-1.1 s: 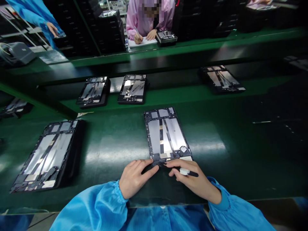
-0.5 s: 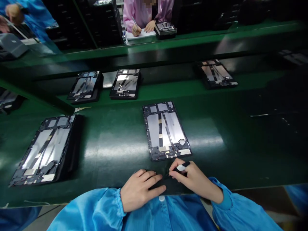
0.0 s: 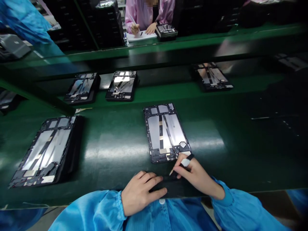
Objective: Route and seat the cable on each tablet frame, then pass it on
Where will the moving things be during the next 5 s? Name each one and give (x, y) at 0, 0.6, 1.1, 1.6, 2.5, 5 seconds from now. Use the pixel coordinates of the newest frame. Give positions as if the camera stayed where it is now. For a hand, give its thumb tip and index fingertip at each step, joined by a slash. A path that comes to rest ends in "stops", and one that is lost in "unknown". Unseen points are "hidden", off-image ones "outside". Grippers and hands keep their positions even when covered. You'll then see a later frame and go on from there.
black tweezers with white band: (186, 162) (167, 138) (167, 138) (181, 140) (181, 142) (219, 126)
open black and silver tablet frame: (292, 62) (292, 62) (292, 62) (292, 62) (292, 62) (227, 82)
left hand: (159, 189)/(167, 187) (151, 166)/(155, 163) (150, 165)/(155, 162) (149, 165)/(157, 161) (149, 164)/(159, 158) (167, 98)/(161, 108)
right hand: (171, 164)/(174, 170) (155, 147)/(161, 147) (155, 147)/(160, 147) (168, 143)/(171, 148) (170, 146)/(172, 151) (219, 117)/(207, 115)

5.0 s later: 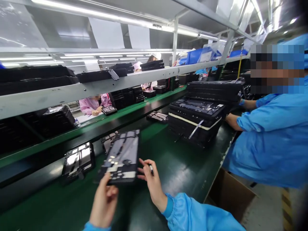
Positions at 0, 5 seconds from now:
open black and silver tablet frame: (121, 156) (132, 191)

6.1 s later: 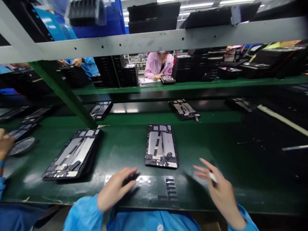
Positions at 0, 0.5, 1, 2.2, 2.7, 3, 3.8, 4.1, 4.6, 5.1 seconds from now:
black tweezers with white band: (212, 177) (182, 157) (161, 163) (158, 162) (164, 161) (172, 163) (168, 166) (169, 165) (175, 169) (175, 167)
left hand: (134, 183)/(137, 171) (147, 166)/(145, 153) (150, 162)/(151, 163) (144, 166)/(150, 162) (143, 166)/(151, 163) (144, 167)/(151, 163) (143, 168)/(149, 164) (143, 170)/(150, 165) (153, 188)/(159, 186) (157, 191)/(164, 191)
right hand: (205, 174)/(202, 159) (176, 163)/(174, 149) (156, 160)/(152, 160) (157, 161)/(151, 156) (158, 158)/(154, 157) (164, 161)/(159, 159) (160, 165)/(156, 164) (159, 163)/(157, 164) (165, 172)/(167, 175) (165, 170)/(168, 176)

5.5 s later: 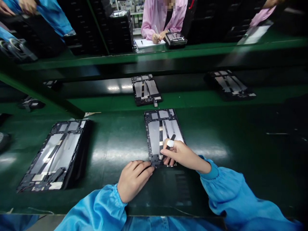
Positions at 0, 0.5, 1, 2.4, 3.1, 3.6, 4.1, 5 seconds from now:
black tweezers with white band: (170, 144) (167, 144) (166, 145) (185, 148) (192, 148) (188, 144) (192, 140) (172, 164)
open black and silver tablet frame: (164, 136) (164, 136) (164, 136) (164, 136) (165, 81) (119, 89) stops
open black and silver tablet frame: (146, 89) (146, 89) (146, 89) (146, 89) (146, 89) (150, 113) (153, 136) (167, 133)
left hand: (150, 171)/(154, 168) (149, 172)/(154, 169) (149, 172)/(156, 167) (151, 171)/(161, 165) (149, 99)/(150, 94) unknown
right hand: (157, 152)/(163, 153) (156, 154)/(160, 154) (155, 153)/(160, 155) (173, 150)/(175, 157) (183, 144)/(176, 142) (181, 140)/(174, 136) (186, 135)/(182, 127) (164, 160)/(157, 156)

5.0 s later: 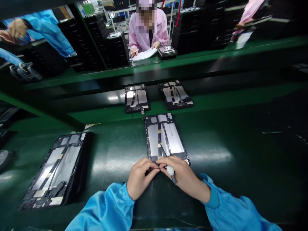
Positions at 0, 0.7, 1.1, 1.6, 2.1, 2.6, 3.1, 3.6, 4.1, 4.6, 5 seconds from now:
black tweezers with white band: (170, 171) (166, 171) (166, 171) (182, 173) (187, 171) (179, 177) (190, 181) (181, 185) (168, 146) (165, 146) (165, 146)
left hand: (158, 169)/(158, 169) (156, 169)/(156, 169) (148, 174)/(155, 168) (150, 174)/(157, 167) (148, 173)/(157, 167) (148, 173)/(155, 168) (161, 205)/(169, 200) (166, 210)/(174, 207) (150, 174)/(154, 170) stops
right hand: (163, 167)/(155, 164) (165, 167)/(153, 163) (167, 166)/(153, 162) (173, 169)/(165, 162) (176, 167)/(172, 168) (168, 175)/(162, 173) (176, 186)/(178, 189) (170, 191)/(176, 196) (157, 153)/(162, 155) (155, 154)/(160, 155) (155, 154)/(160, 155)

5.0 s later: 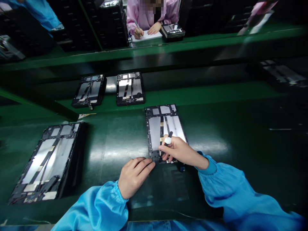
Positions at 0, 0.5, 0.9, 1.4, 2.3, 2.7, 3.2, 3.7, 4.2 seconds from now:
black tweezers with white band: (167, 140) (182, 145) (183, 145) (181, 145) (193, 148) (184, 140) (191, 135) (199, 156) (185, 162)
open black and silver tablet frame: (130, 88) (130, 88) (130, 88) (130, 88) (130, 88) (139, 109) (152, 137) (171, 141) (169, 135)
left hand: (149, 169)/(155, 164) (148, 166)/(157, 162) (149, 168)/(158, 163) (152, 166)/(162, 160) (143, 92)/(140, 88) unknown
right hand: (156, 148)/(161, 150) (170, 148)/(172, 152) (170, 149)/(173, 153) (170, 149)/(173, 153) (182, 142)/(176, 135) (175, 136)/(170, 128) (186, 130)/(180, 122) (188, 164)/(190, 138) (177, 160)/(169, 149)

